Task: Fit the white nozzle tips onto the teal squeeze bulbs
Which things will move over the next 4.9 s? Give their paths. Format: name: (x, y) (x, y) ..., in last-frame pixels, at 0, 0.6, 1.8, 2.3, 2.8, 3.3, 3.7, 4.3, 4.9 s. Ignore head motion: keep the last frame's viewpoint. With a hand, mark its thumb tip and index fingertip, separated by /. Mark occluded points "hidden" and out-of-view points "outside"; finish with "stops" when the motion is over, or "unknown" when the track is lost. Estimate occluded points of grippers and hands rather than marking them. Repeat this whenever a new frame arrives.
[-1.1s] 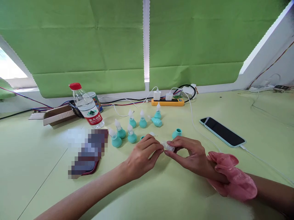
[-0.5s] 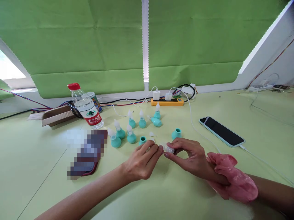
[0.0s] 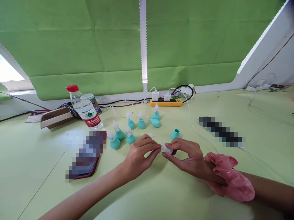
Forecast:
teal squeeze bulb: (131, 139) (131, 139) (131, 139) (130, 140) (130, 141) (167, 159) (175, 151) (172, 164) (171, 165)
translucent nozzle piece: (167, 149) (166, 152) (160, 149) (159, 145) (159, 145) hidden hidden hidden hidden
white nozzle tip with clear collar: (129, 131) (129, 131) (129, 131) (134, 135) (140, 140) (149, 147) (163, 143) (163, 152) (163, 151)
left hand: (160, 148)/(164, 149) (159, 153)/(158, 156) (154, 158)/(157, 160) (145, 138)/(149, 134) (128, 132)/(130, 136) (146, 147)/(147, 147) (154, 157)/(150, 163) (161, 155)/(164, 151) (161, 154)/(162, 153)

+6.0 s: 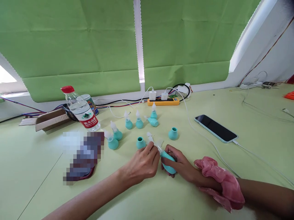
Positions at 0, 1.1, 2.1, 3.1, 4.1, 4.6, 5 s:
teal squeeze bulb: (168, 164) (170, 165) (166, 166) (160, 128) (160, 130) stops
teal squeeze bulb: (113, 144) (113, 144) hidden (108, 147) (154, 165) (166, 159) (163, 158)
white nozzle tip with clear collar: (160, 150) (158, 162) (135, 133) hidden hidden hidden hidden
white nozzle tip: (107, 134) (107, 134) hidden hidden (131, 156) (133, 157) (138, 156)
clear nozzle collar: hidden hidden hidden hidden (140, 159) (151, 154) (148, 153)
left hand: (157, 156)/(157, 158) (158, 155)/(157, 152) (144, 135)/(140, 132) (116, 134)/(117, 125) (141, 160)/(142, 148) (142, 160)/(142, 152) (141, 157)/(141, 151)
right hand: (162, 158)/(166, 160) (160, 170)/(163, 169) (162, 170)/(161, 168) (158, 128)/(157, 124) (153, 182)/(149, 172) (159, 162)/(163, 162) (157, 164)/(159, 159)

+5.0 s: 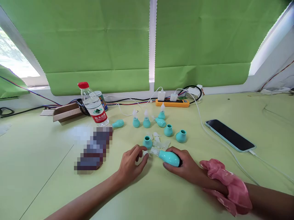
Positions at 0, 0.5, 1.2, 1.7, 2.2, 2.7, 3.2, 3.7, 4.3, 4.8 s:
teal squeeze bulb: (170, 158) (166, 163) (166, 165) (165, 166) (166, 169) (165, 165) (166, 167) stops
clear nozzle collar: (155, 152) (153, 158) (153, 157) (153, 159) (154, 161) stops
left hand: (148, 155)/(148, 149) (151, 160)/(154, 158) (151, 162)/(153, 162) (148, 159)/(151, 160) (148, 163)/(148, 169) (147, 161)/(152, 158) (148, 166)/(153, 163) (149, 165)/(152, 164) (148, 162)/(152, 162) (148, 166)/(150, 164)
right hand: (164, 164)/(166, 159) (162, 168)/(165, 166) (161, 170)/(165, 165) (161, 171)/(164, 164) (161, 173)/(164, 166) (161, 171)/(164, 165) (161, 173)/(163, 165) stops

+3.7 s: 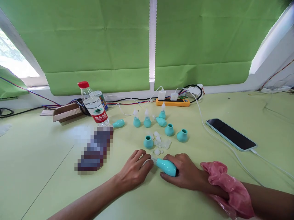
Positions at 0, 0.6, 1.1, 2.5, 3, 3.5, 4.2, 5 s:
teal squeeze bulb: (167, 167) (167, 167) (167, 168) (168, 165) (168, 165) (167, 168) (167, 169) (173, 171)
clear nozzle collar: (154, 161) (154, 161) (155, 161) (155, 162) (153, 161) (151, 165) stops
left hand: (150, 165)/(153, 164) (149, 162)/(153, 162) (149, 166)/(152, 164) (151, 163)/(156, 162) (147, 154)/(150, 153) (144, 154)/(148, 156) (157, 177)/(161, 168) (155, 172)/(154, 173)
right hand: (162, 173)/(163, 164) (162, 172)/(164, 163) (162, 174)/(164, 164) (164, 169)/(168, 168) (164, 172)/(166, 168) (164, 175)/(163, 167) (163, 178)/(161, 167) (165, 173)/(167, 174)

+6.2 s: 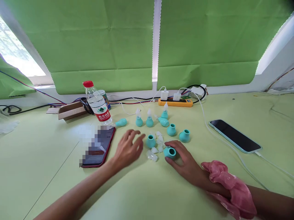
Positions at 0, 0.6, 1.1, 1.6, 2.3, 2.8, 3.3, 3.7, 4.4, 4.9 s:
teal squeeze bulb: (121, 123) (144, 145) (191, 192) (177, 177) (180, 171) (179, 166) (179, 169) (177, 163) (177, 170) (176, 170)
white nozzle tip: hidden hidden (181, 159) (173, 159) (160, 167) (153, 152) (158, 147) hidden hidden hidden
clear nozzle collar: hidden hidden (185, 173) (175, 169) (168, 168) (164, 163) (163, 164) (165, 157) (170, 157) (170, 155)
left hand: (141, 142)/(145, 136) (125, 122)/(128, 116) (187, 206)/(188, 216) (178, 196)/(185, 205) (158, 174)/(158, 174) (148, 150)/(150, 163) (155, 150)/(156, 145) (168, 164)/(164, 157) (168, 159)/(167, 155) (167, 161)/(170, 161)

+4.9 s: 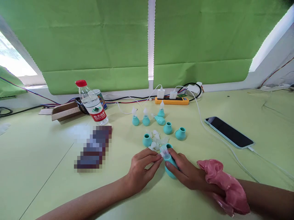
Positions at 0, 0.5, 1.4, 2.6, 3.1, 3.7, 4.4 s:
teal squeeze bulb: (171, 168) (171, 169) (172, 169) (173, 177) (172, 179) (169, 166) (165, 166)
clear nozzle collar: (165, 154) (165, 156) (164, 156) (159, 175) (161, 175) (136, 137) hidden
left hand: (161, 159)/(165, 160) (159, 160)/(162, 163) (163, 159)/(162, 163) (171, 176)/(157, 179) (168, 164)/(155, 179) (144, 140)/(140, 138) (139, 142)/(144, 132)
right hand: (166, 162)/(162, 154) (165, 164)/(162, 157) (165, 165)/(162, 159) (167, 181)/(170, 180) (167, 183)/(167, 184) (169, 170)/(164, 162) (164, 172)/(162, 161)

